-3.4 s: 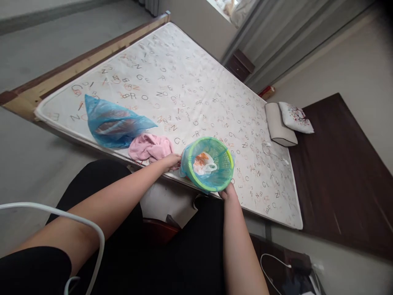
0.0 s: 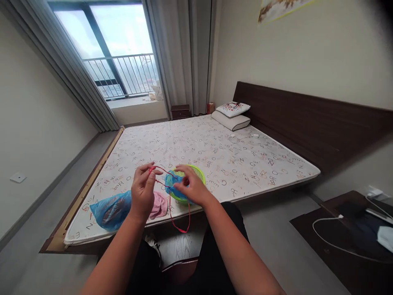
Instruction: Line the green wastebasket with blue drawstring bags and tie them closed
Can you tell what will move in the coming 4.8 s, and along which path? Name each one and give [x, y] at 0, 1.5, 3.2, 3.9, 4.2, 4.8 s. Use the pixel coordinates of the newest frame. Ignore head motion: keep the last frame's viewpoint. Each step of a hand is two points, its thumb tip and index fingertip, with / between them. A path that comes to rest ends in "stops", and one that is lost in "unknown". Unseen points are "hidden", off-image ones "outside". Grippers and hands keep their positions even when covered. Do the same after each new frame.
blue bag with red drawstring: [176, 185] [180, 198] [170, 198] [177, 193] [172, 193] [172, 198]
left hand: [153, 173]/[161, 173] [174, 180]/[175, 180] [193, 212]/[197, 217] [169, 189]/[176, 191] [176, 198]/[179, 207] [161, 196]/[171, 195]

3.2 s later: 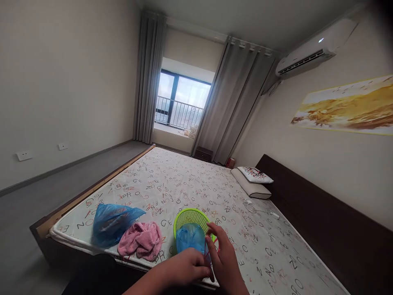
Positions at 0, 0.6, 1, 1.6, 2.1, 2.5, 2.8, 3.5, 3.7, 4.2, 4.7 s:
blue bag with red drawstring: [191, 241] [197, 240] [193, 237] [192, 242] [188, 243] [190, 247] [194, 247] [197, 238] [194, 238] [192, 230] [181, 183]
left hand: [211, 276]/[212, 285] [194, 231]/[194, 236] [200, 246]/[196, 259] [189, 235]/[194, 239] [168, 225]/[175, 226] [174, 233]/[180, 236] [187, 252]/[189, 267] [172, 233]/[175, 241] [171, 229]/[173, 236] [160, 259]/[164, 245] outside/[154, 294]
right hand: [208, 238]/[205, 226] [194, 250]/[195, 257] [195, 252]/[191, 234] [192, 241]/[188, 238] [187, 243]/[192, 252] [191, 237]/[188, 235] [184, 236]/[180, 236] [224, 220]/[226, 224] [217, 227]/[219, 222] [203, 212]/[198, 209] [183, 151]/[182, 147]

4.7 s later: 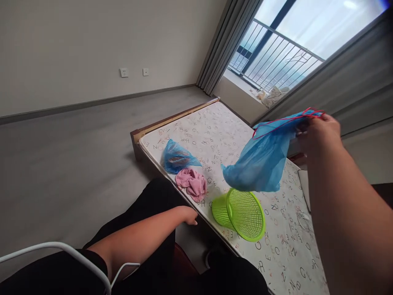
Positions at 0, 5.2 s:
blue bag with red drawstring: [261, 160] [212, 164]
left hand: [195, 227]/[195, 222] [214, 181]/[213, 182]
right hand: [298, 120]/[304, 112] [216, 189]/[213, 188]

